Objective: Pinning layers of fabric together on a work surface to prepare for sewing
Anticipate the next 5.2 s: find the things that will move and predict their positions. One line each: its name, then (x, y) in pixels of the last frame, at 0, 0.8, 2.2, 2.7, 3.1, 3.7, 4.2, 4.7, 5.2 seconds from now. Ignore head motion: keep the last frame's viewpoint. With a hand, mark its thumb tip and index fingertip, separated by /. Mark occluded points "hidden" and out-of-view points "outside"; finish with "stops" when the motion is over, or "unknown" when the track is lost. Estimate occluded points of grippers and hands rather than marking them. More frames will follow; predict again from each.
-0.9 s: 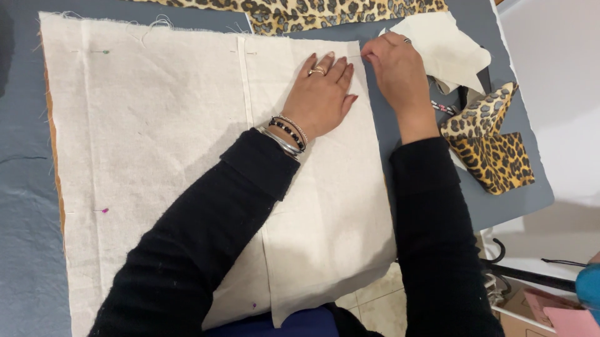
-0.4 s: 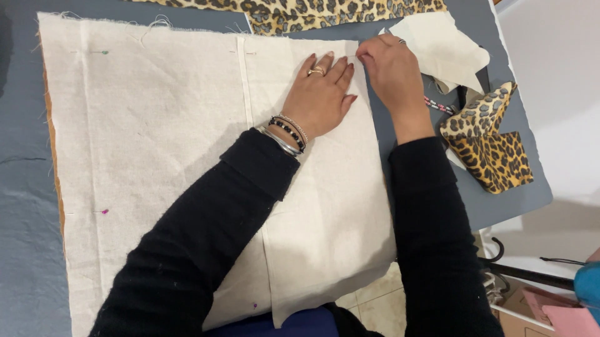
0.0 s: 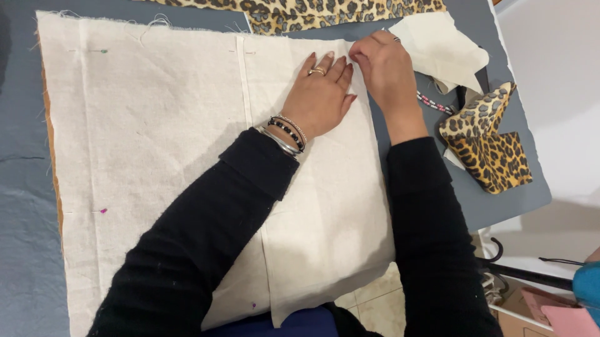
right hand: (356, 52)/(353, 55) (356, 55)/(349, 54) (361, 55)/(362, 55) (363, 56)/(366, 56) (370, 44)/(364, 49) (362, 49)/(359, 52) (359, 50)/(353, 52) (351, 51)/(344, 53) (359, 55)/(362, 41)

